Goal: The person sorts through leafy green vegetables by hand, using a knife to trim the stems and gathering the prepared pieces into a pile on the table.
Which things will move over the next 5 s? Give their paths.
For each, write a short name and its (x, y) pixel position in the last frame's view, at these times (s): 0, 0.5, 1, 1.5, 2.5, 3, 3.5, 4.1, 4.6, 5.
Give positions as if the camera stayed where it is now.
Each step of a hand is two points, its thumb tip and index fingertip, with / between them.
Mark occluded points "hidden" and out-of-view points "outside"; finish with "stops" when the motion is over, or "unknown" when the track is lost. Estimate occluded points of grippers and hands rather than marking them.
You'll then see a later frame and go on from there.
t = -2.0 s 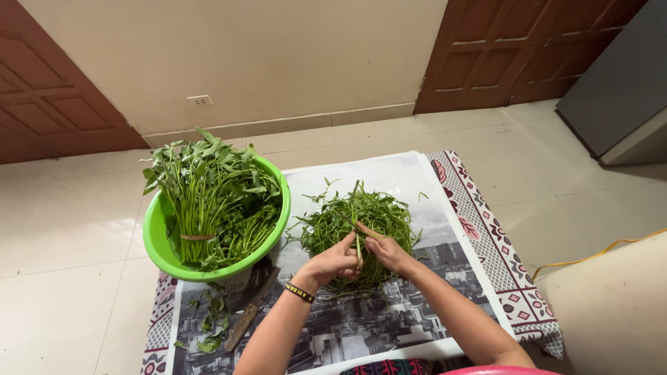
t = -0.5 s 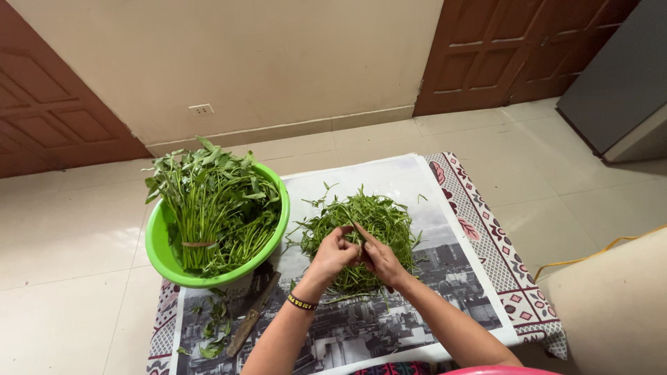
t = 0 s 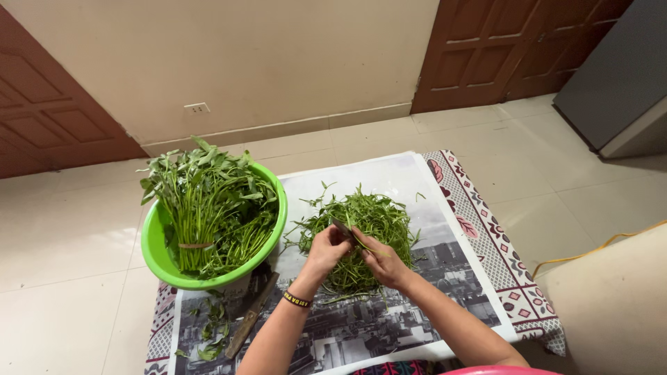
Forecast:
dark-bladed kitchen knife: (356, 241) (397, 211) (397, 198) (390, 183) (367, 231) (368, 227) (381, 219) (378, 220) (354, 234) (358, 233)
water spinach stem: hidden hidden hidden (382, 219) (359, 217) (363, 238) hidden hidden hidden hidden
water spinach stem: hidden hidden hidden hidden hidden hidden hidden (275, 212) (349, 221) (353, 230)
left hand: (350, 243)/(351, 234) (374, 232)/(368, 204) (364, 213)/(365, 210) (375, 235)/(381, 235) (357, 225)/(360, 220) (360, 248)/(362, 212) (299, 217)/(302, 213) (276, 217)/(277, 217) (344, 214)/(348, 214) (349, 222)/(352, 221)
right hand: (367, 252)/(359, 231) (390, 211)/(382, 203) (402, 210)/(389, 193) (378, 189)/(376, 176) (372, 238)/(365, 214) (373, 230)/(365, 214) (384, 216)/(379, 210) (378, 222)/(373, 205) (364, 248)/(356, 220) (368, 248)/(360, 219)

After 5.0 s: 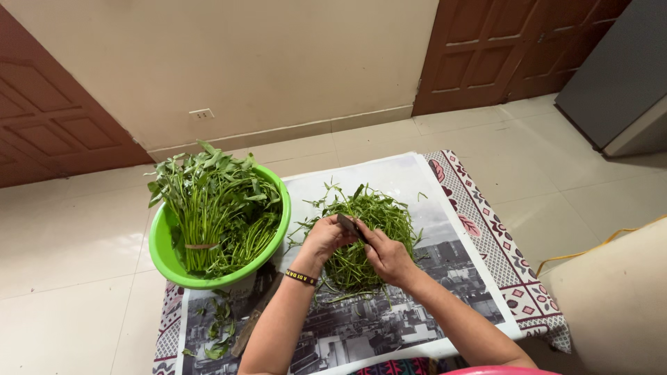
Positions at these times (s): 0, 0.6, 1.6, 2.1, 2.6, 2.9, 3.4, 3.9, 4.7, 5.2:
dark-bladed kitchen knife: (359, 232) (362, 226) (385, 229) (380, 229) (381, 230) (381, 232) (357, 242) (357, 245) (368, 232) (386, 225)
water spinach stem: hidden hidden hidden hidden hidden (281, 219) (351, 230) (355, 245) (358, 236) hidden
left hand: (349, 221)/(353, 221) (356, 243)/(360, 222) (244, 233)/(243, 236) (256, 223)/(250, 227) (239, 236)/(237, 237) (285, 229)/(285, 230) (346, 221)/(349, 223) (347, 240)/(352, 236) (357, 249)/(356, 222) (274, 220)/(275, 217)
right hand: (368, 246)/(361, 218) (368, 236)/(364, 210) (386, 218)/(376, 213) (381, 220)/(371, 209) (382, 222)/(373, 210) (383, 223)/(372, 211) (367, 256)/(357, 228) (365, 256)/(356, 229) (368, 231)/(361, 220) (385, 219)/(388, 203)

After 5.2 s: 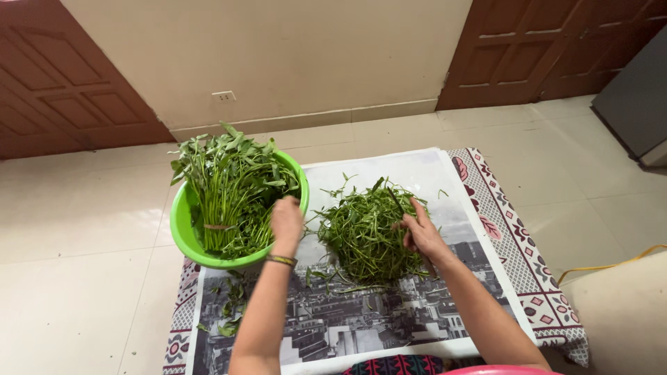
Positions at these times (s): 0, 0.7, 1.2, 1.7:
dark-bladed kitchen knife: (407, 222) (382, 235) (394, 250) (381, 242)
water spinach stem: hidden (350, 211) (374, 229) (377, 237)
left hand: (294, 208)/(295, 206) (353, 224)/(349, 219) (368, 221)/(372, 221) (372, 223)/(378, 224)
right hand: (407, 216)/(411, 199) (378, 222)/(374, 242) (392, 253)/(382, 231) (389, 256)/(383, 229)

